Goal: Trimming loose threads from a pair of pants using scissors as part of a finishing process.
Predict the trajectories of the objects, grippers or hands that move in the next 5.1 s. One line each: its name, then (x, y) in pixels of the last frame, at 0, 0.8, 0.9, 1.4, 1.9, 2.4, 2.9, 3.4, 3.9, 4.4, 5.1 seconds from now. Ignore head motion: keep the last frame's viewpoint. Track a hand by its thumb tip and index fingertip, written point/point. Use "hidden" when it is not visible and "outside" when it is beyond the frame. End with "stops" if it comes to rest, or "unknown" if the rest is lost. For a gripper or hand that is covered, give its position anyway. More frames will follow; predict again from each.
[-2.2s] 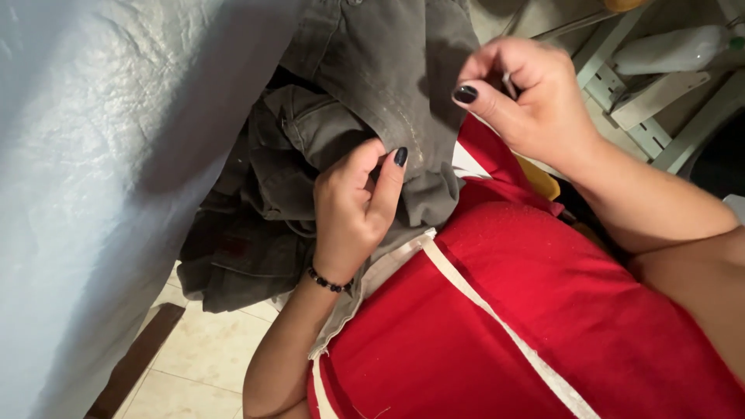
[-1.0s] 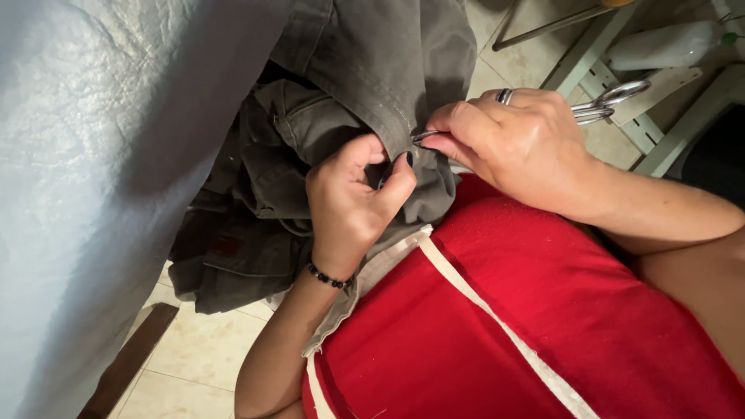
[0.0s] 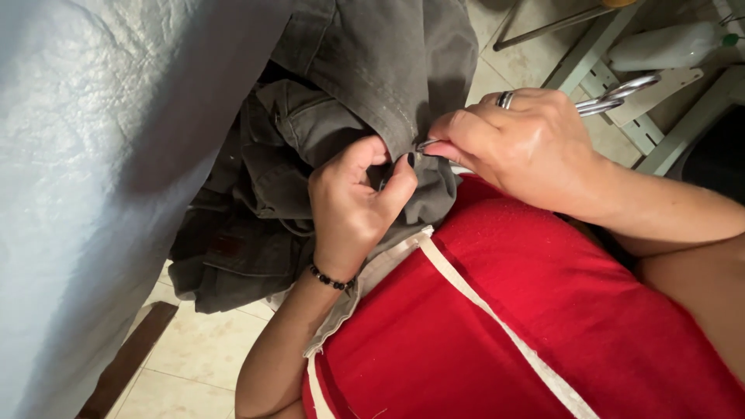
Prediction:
gray pants: (340, 114) (338, 114) (340, 113) (343, 111) (336, 107) (337, 108) (337, 107) (322, 104) (318, 115) stops
metal scissors: (580, 108) (457, 103) (466, 102) (458, 127) (465, 122) (467, 126) (459, 128) (428, 79) (445, 130) (462, 107) (451, 96)
left hand: (404, 164)/(385, 169) (400, 159)/(383, 174) (402, 153)/(382, 170) (397, 156)/(375, 178) (393, 155)/(390, 163) (398, 153)/(383, 176) (394, 162)/(383, 177) (372, 152)/(377, 159) (380, 149)/(378, 166) (380, 152)/(376, 167) (379, 154)/(353, 186)
right hand: (425, 147)/(450, 129) (444, 112)/(459, 100) (449, 108)/(447, 100) (414, 152)/(424, 139) (418, 132)/(426, 128) (416, 135)/(428, 131) (412, 133)/(425, 131) (394, 97)/(383, 91) (396, 144)/(392, 130) (404, 111)/(410, 105) (412, 106)/(413, 105)

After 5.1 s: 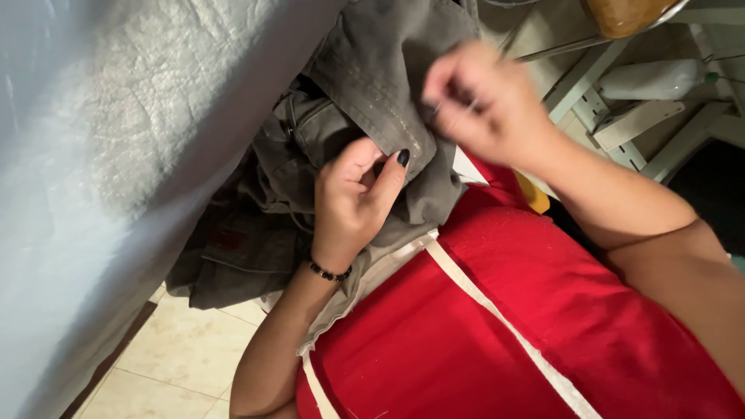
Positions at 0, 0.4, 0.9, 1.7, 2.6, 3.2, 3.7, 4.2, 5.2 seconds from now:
metal scissors: (471, 105) (481, 129) (466, 152) (447, 138) (446, 131) (446, 136) (449, 131) (445, 136) (454, 140)
left hand: (397, 155)/(369, 184) (400, 149)/(394, 166) (400, 152)/(375, 183) (414, 147)/(413, 141) (405, 150)/(412, 136) stops
right hand: (432, 111)/(434, 110) (423, 132)/(426, 122) (436, 154)/(435, 144) (456, 144)/(452, 135) (454, 132)/(457, 120) (450, 137)/(456, 122) (456, 128)/(463, 119) (451, 135)/(455, 122) (457, 144)/(459, 131)

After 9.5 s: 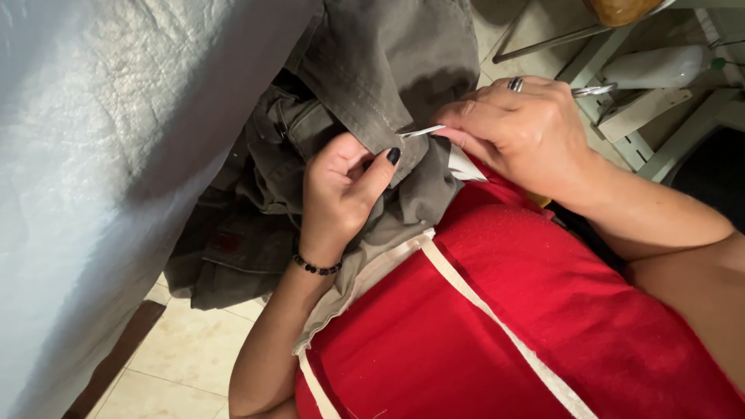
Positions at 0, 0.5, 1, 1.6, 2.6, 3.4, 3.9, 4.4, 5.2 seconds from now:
metal scissors: (435, 128) (440, 139) (431, 140) (424, 140) (438, 119) (444, 123) (443, 125) (443, 125) (425, 111)
left hand: (394, 152)/(399, 135) (401, 166)/(397, 160) (403, 156)/(405, 157) (399, 159)/(403, 151) (403, 144)/(397, 151) (392, 146)/(389, 159) (389, 146)/(386, 163) (385, 146)/(383, 167) (387, 163)/(383, 173)
right hand: (437, 132)/(447, 121) (439, 148)/(443, 136) (431, 153)/(440, 134) (429, 151)/(442, 139) (412, 144)/(418, 132) (421, 147)/(429, 142) (418, 150)/(425, 143) (416, 152)/(422, 142) (398, 116)/(424, 129)

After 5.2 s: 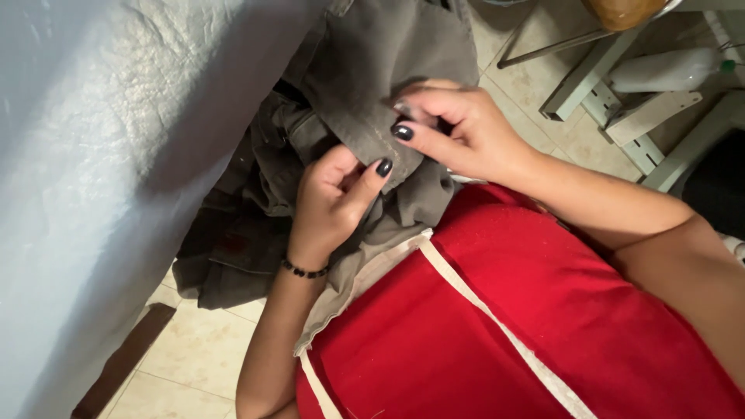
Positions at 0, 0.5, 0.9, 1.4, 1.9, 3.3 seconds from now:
metal scissors: (421, 118) (382, 110) (430, 111) (428, 104) (476, 129) (482, 141)
left hand: (385, 167)/(382, 177) (384, 160)/(384, 180) (388, 147)/(388, 167) (390, 151)/(389, 168) (381, 141)/(386, 153) (373, 146)/(381, 149)
right hand: (396, 122)/(421, 134) (376, 137)/(386, 131) (401, 133)/(450, 132) (403, 130)/(399, 119) (466, 190)/(453, 167) (500, 183)/(517, 138)

